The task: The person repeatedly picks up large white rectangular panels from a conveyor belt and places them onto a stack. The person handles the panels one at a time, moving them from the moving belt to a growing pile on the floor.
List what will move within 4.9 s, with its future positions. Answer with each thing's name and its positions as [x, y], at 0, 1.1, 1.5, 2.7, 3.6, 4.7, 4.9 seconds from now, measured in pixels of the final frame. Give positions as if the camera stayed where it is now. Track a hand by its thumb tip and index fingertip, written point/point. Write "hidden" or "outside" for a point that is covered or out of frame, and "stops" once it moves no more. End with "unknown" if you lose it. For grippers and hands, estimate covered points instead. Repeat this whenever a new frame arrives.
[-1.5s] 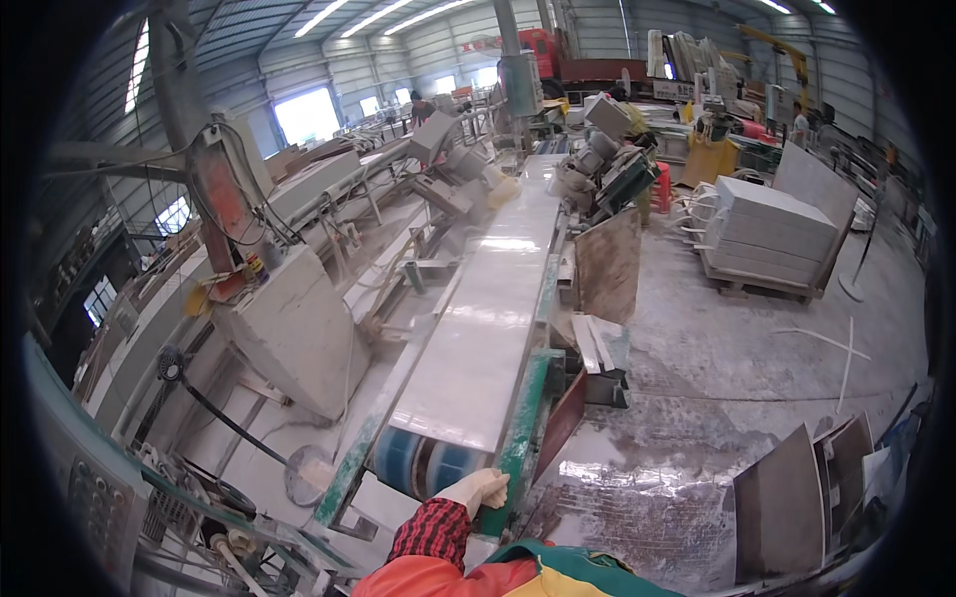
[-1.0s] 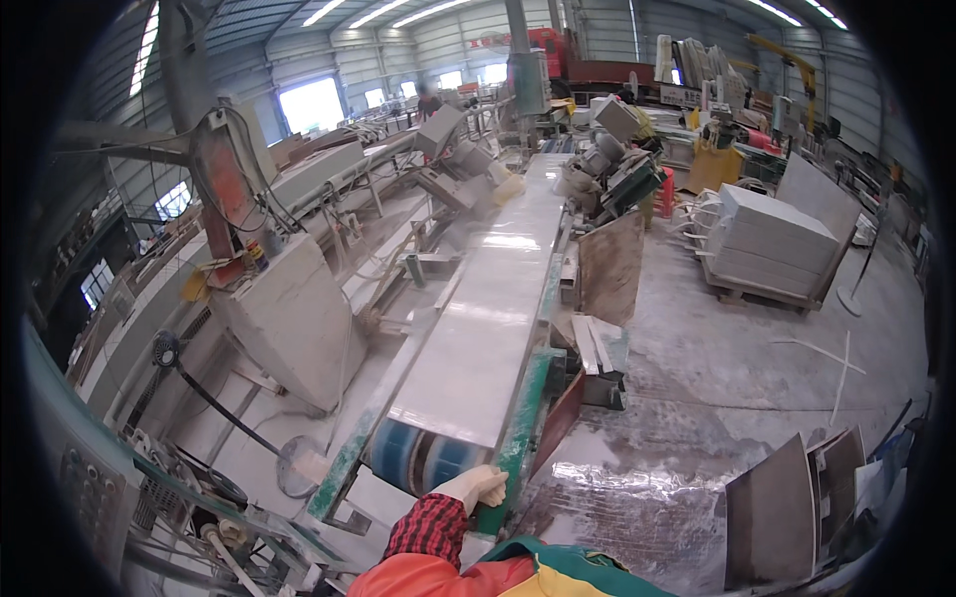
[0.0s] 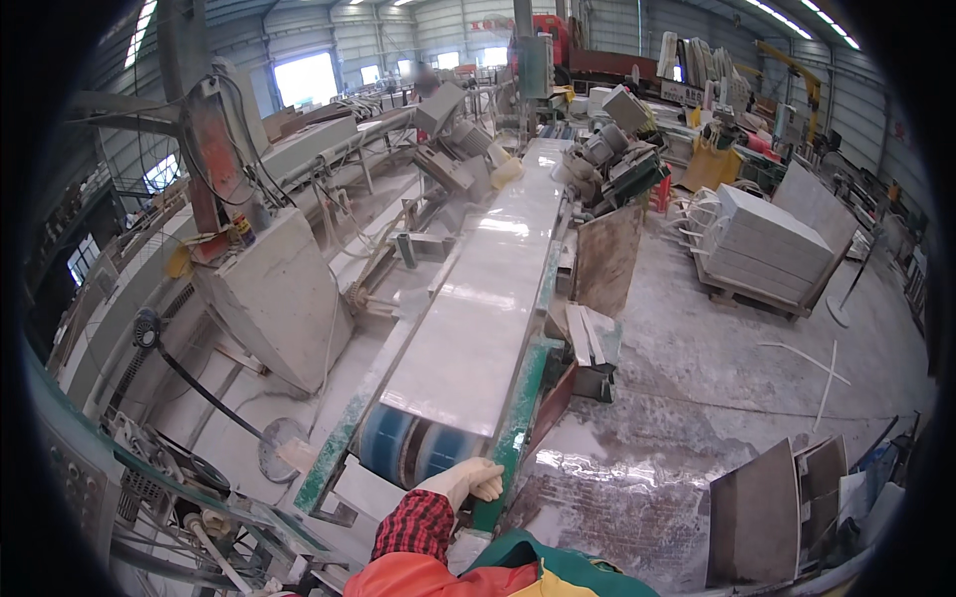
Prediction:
narrow white stone tile: hidden [652, 459] [526, 439] [431, 431] [429, 427] [436, 417] [438, 417]
left hand: [502, 467]/[501, 484] [565, 459]/[573, 470] [513, 443]/[519, 436] [417, 436]/[414, 432] [424, 435]/[433, 450] [428, 429]/[441, 452] [430, 429]/[441, 450]
right hand: outside [644, 523]/[662, 493] [548, 499]/[555, 463] [635, 533]/[648, 514] [622, 531]/[631, 516] unknown

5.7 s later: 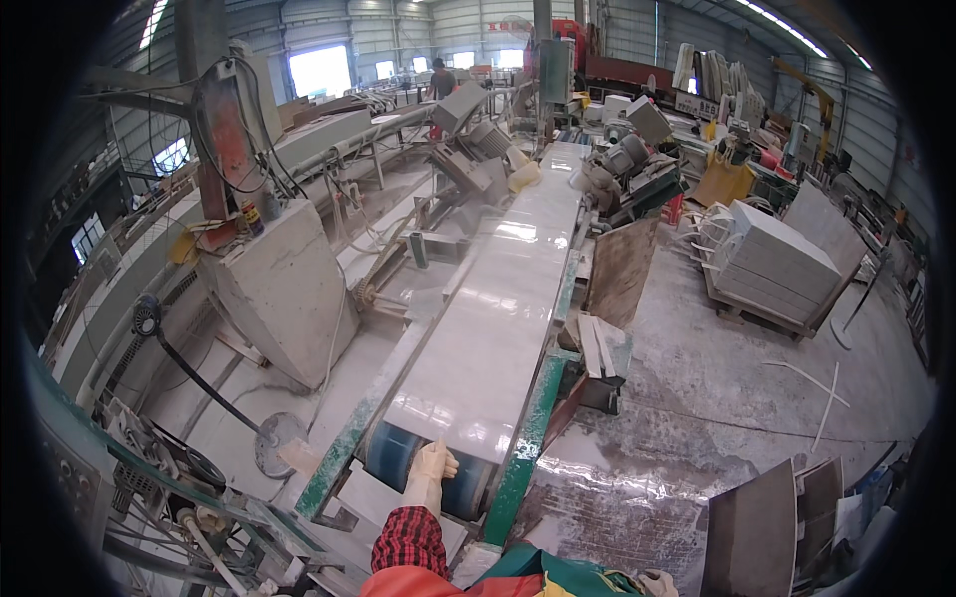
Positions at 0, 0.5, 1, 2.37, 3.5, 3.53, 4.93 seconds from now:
narrow white stone tile: [448, 424] [449, 422] [450, 418] [451, 415] [448, 414] [455, 410] [457, 404]
left hand: [440, 436]/[451, 457] [440, 435]/[451, 455] [442, 432]/[452, 453] [446, 429]/[455, 449] [475, 438]/[482, 453] [479, 438]/[486, 452] [425, 454]/[422, 441]

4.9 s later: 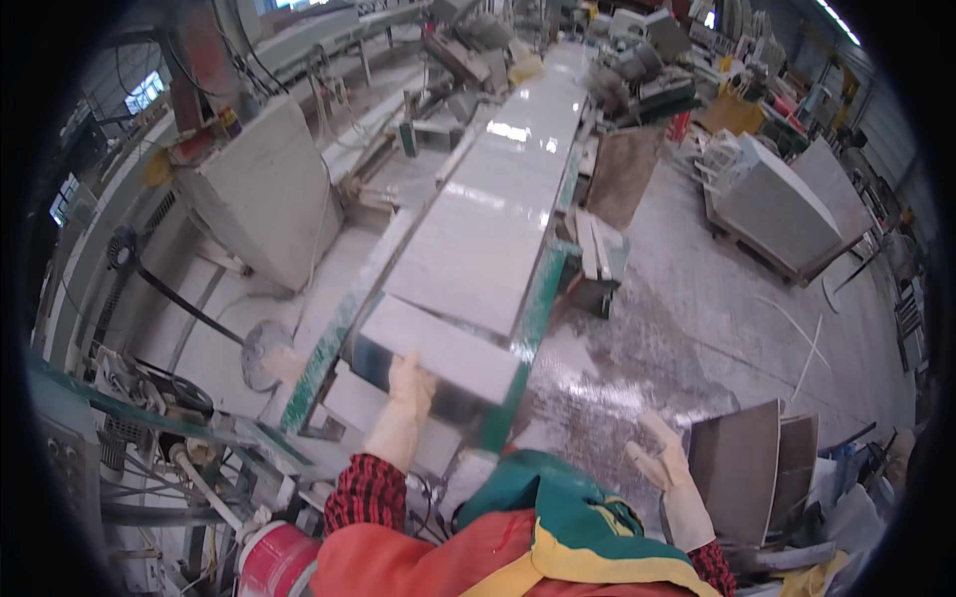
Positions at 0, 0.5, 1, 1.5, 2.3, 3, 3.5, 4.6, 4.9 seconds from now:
narrow white stone tile: [439, 348] [436, 336] [437, 328] [435, 328] [451, 310] stops
left hand: [417, 350]/[414, 336] [412, 338]/[404, 330] [411, 328]/[414, 332] [405, 335]/[415, 337] [495, 379]/[488, 394] [503, 380]/[498, 397] [511, 383]/[505, 400] stops
right hand: [633, 449]/[642, 420] [645, 488]/[657, 468] [637, 490]/[644, 472] [638, 487]/[646, 472] outside [706, 591]/outside [711, 580]/[731, 594] [732, 497]/[759, 496] unknown

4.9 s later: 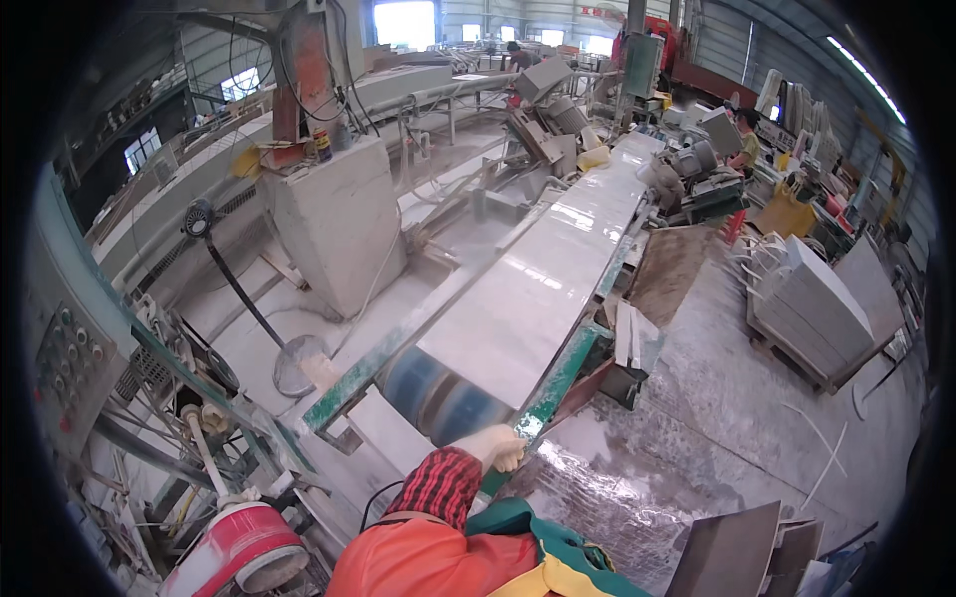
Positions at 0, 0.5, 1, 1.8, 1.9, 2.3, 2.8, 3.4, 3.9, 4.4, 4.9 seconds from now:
narrow white stone tile: hidden hidden hidden hidden outside [604, 437] [466, 397] [457, 390] [460, 385] stops
left hand: [528, 442]/[517, 457] [524, 442]/[518, 458] [523, 443]/[515, 457] [524, 443]/[516, 458] [540, 447]/[538, 462] [602, 447]/[611, 441] [456, 401]/[458, 391] [446, 397]/[448, 388] [451, 390]/[452, 384] [445, 388]/[445, 384] [449, 386]/[454, 396]

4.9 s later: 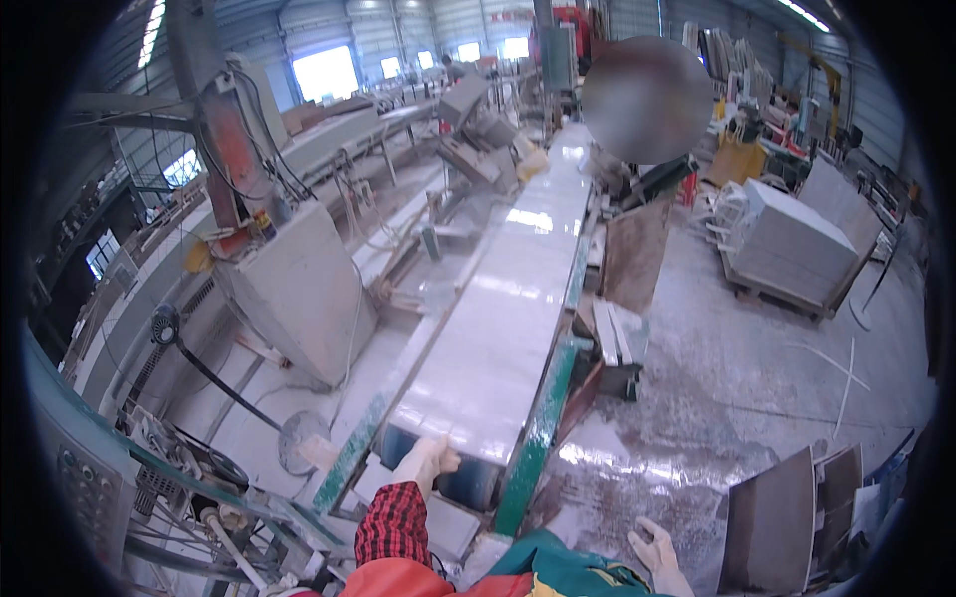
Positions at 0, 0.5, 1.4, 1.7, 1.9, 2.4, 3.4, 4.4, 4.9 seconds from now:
narrow white stone tile: [456, 428] [458, 423] [454, 418] [449, 417] [451, 417] [452, 415] [457, 410] stops
left hand: [445, 438]/[452, 445] [460, 432]/[453, 451] [510, 445]/[498, 417] [507, 447]/[495, 414] [509, 448]/[497, 414] stops
right hand: [632, 538]/[641, 521] [676, 547]/[677, 533] unknown

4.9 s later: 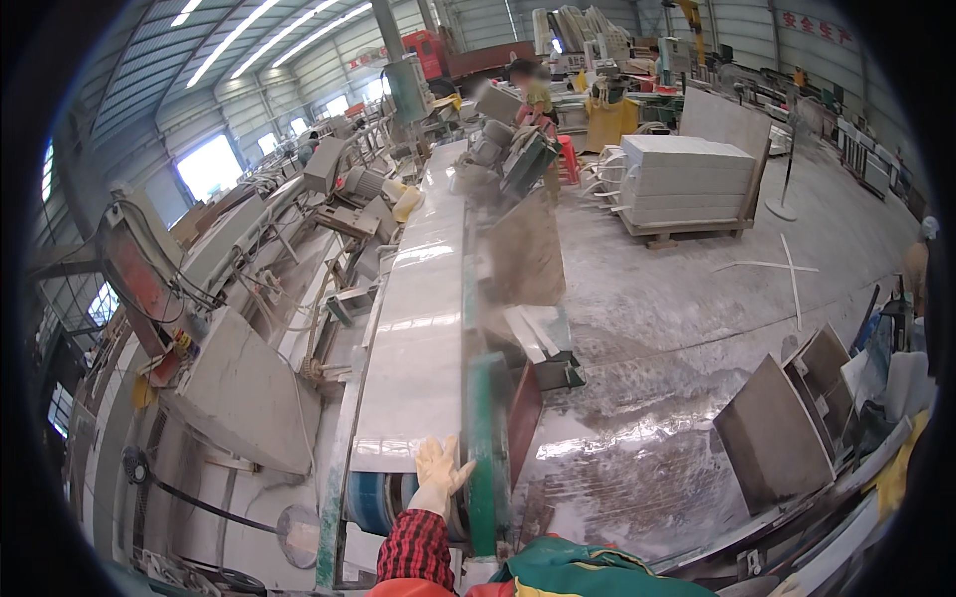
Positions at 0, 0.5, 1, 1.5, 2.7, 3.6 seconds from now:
narrow white stone tile: hidden hidden hidden [705, 453] [408, 487] [411, 476]
left hand: [474, 464]/[453, 436] [475, 471]/[458, 448] [438, 467]/[422, 452] [456, 452]/[447, 440] [402, 495]/[393, 489] [404, 481]/[398, 477]
right hand: [784, 583]/[799, 585] [790, 569]/[811, 569] [813, 529]/[827, 525] [702, 491]/[709, 467] [650, 496]/[656, 477] [619, 505]/[621, 485]

